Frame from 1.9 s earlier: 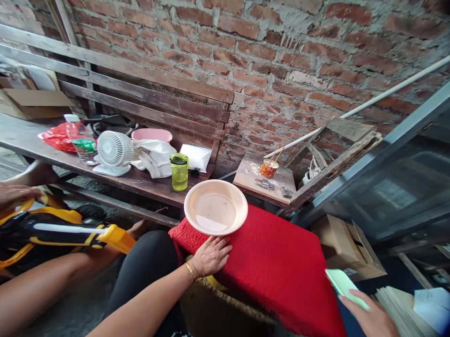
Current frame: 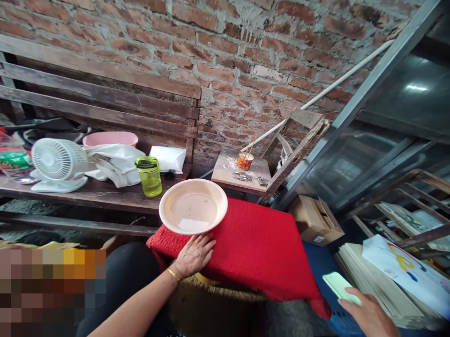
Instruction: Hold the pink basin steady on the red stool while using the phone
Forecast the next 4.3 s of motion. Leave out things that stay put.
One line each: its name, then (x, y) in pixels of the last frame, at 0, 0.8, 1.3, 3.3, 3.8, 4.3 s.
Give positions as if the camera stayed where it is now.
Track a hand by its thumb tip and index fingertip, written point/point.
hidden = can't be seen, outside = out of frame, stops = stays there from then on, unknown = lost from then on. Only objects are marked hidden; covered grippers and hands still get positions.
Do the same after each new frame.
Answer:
mint green scrub brush: hidden (232, 258) (334, 288) (281, 272) (257, 253) (287, 258)
left hand: (210, 249)/(216, 242) (204, 245)/(217, 239) (201, 250)/(211, 249) (194, 242)/(195, 248) (195, 244)/(195, 250) (199, 247)/(202, 251)

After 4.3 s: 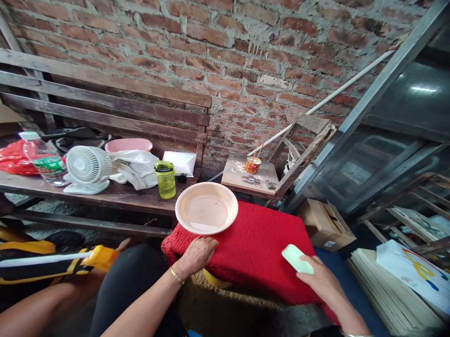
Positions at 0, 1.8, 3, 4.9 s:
mint green scrub brush: (297, 260) (342, 269) (312, 248) (330, 247)
left hand: (212, 247)/(214, 252) (208, 258)/(213, 249) (230, 253)/(236, 242) (219, 274)/(230, 250)
right hand: (302, 274)/(295, 261) (342, 276)/(337, 266) (316, 256)/(313, 247) (330, 248)/(329, 250)

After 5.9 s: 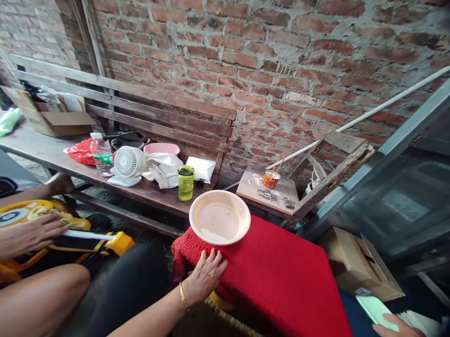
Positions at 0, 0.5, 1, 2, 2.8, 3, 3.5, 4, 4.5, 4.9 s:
mint green scrub brush: (289, 255) (263, 240) (348, 296) (336, 294) (323, 300) (320, 302) (270, 277) (306, 307) (299, 317) (338, 333)
left hand: (222, 279)/(227, 262) (221, 278)/(226, 262) (220, 278)/(226, 261) (211, 272)/(219, 266) (213, 271)/(219, 268) (213, 268)/(216, 265) (213, 265)/(217, 266) stops

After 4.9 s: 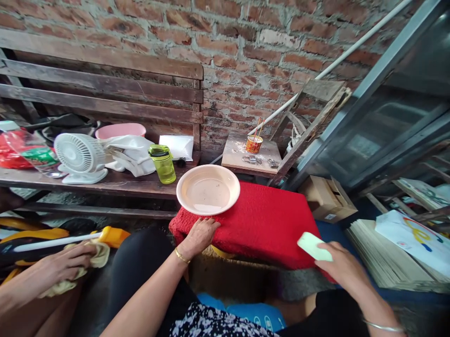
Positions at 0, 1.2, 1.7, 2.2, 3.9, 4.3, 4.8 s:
mint green scrub brush: (314, 248) (273, 224) (283, 227) (305, 226) (316, 221) (293, 209) (285, 202)
left hand: (212, 229)/(218, 229) (219, 230)/(224, 232) (220, 231)/(225, 231) (225, 232)/(228, 234) (232, 230)/(235, 219) stops
right hand: (322, 260)/(315, 250) (279, 236)/(274, 227) (290, 239)/(284, 229) (310, 237)/(305, 229) (311, 227)/(307, 219) (292, 215)/(292, 211) unknown

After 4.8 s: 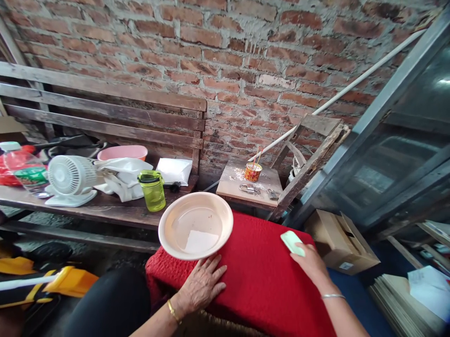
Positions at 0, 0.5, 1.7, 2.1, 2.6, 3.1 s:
mint green scrub brush: (288, 245) (279, 236) (347, 282) (297, 272) (330, 291) (374, 324)

